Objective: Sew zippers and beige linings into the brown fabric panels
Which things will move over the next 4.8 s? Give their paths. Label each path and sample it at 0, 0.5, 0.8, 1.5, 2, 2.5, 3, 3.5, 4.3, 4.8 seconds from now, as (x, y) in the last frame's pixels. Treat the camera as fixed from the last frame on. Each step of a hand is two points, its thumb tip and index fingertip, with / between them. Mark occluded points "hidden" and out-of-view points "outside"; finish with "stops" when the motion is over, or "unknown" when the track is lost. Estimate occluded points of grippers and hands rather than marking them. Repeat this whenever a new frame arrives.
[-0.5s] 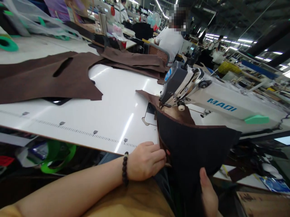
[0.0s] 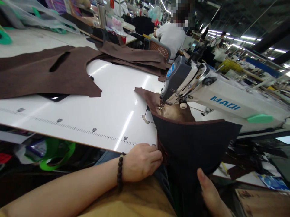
brown fabric panel with zipper: (187, 145) (175, 138) (174, 139) (160, 148) (157, 145) (160, 138) (160, 135) (161, 132) (162, 129) (160, 125)
left hand: (164, 159)/(156, 164) (160, 160)/(154, 164) (152, 158)/(149, 156) (148, 149)/(158, 128) (157, 144)/(159, 123) (156, 146)/(160, 120) (155, 144)/(160, 119) (156, 137)/(161, 122) (156, 136)/(160, 127) (156, 126)/(161, 120)
right hand: (195, 168)/(182, 160) (183, 167)/(173, 152) (180, 170)/(172, 148) (163, 196)/(155, 163) (162, 138)/(160, 128) (164, 139)/(160, 129) (164, 137)/(159, 127) (165, 131)/(160, 124) (163, 126)/(161, 118) (163, 116)/(160, 110)

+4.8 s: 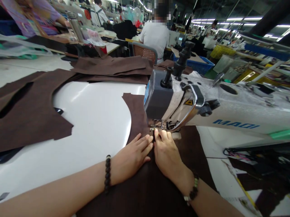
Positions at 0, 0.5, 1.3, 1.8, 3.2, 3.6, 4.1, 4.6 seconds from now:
brown fabric panel with zipper: (155, 156) (155, 151) (155, 143) (155, 135) (161, 140) (169, 155) (173, 156) (172, 159)
left hand: (150, 158)/(155, 146) (151, 172)/(154, 153) (150, 159)/(154, 146) (149, 147)/(154, 140) (146, 138)/(150, 135) (151, 146)/(149, 134) (155, 152)/(151, 135) (155, 152)/(151, 134)
right hand: (157, 141)/(153, 132) (159, 153)/(157, 137) (158, 141)/(156, 130) (159, 135)/(156, 135) unknown

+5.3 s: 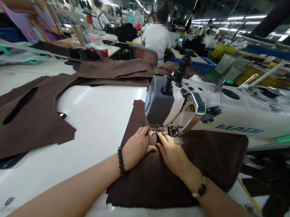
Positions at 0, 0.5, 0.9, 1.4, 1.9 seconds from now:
brown fabric panel with zipper: (174, 160) (175, 159) (175, 162) (165, 167) (160, 165)
left hand: (156, 150)/(153, 134) (157, 148)/(152, 136) (156, 149)/(153, 133) (141, 159)/(140, 139) (129, 120)/(124, 111)
right hand: (159, 143)/(156, 134) (158, 141)/(156, 137) (158, 142)/(156, 136) (173, 143)/(173, 136) (174, 145)/(173, 136)

